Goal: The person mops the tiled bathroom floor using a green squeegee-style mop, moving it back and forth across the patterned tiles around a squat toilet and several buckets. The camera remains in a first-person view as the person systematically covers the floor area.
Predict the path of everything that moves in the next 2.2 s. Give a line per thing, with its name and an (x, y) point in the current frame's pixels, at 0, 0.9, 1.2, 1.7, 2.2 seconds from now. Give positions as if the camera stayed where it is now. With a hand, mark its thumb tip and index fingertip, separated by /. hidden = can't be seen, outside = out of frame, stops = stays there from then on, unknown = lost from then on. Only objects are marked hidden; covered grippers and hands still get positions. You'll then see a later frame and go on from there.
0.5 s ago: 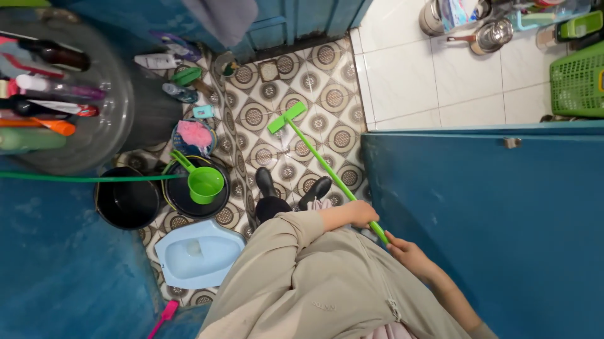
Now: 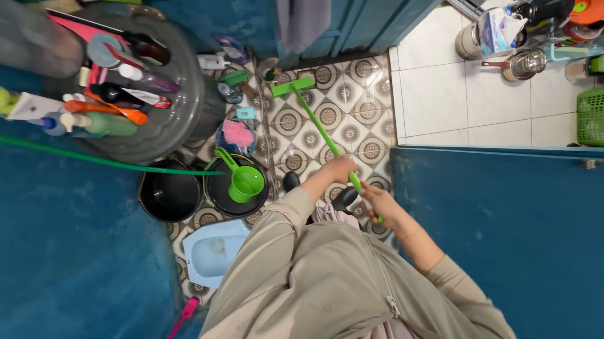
green squeegee mop: (328, 141) (296, 130) (281, 84) (242, 51) (258, 94)
left hand: (348, 176)/(355, 174) (328, 157)/(328, 156) (301, 95)/(302, 87) (253, 44)/(245, 61) (267, 93)/(272, 91)
right hand: (362, 191)/(361, 182) (326, 161)/(328, 152) (276, 60)/(288, 64) outside unknown

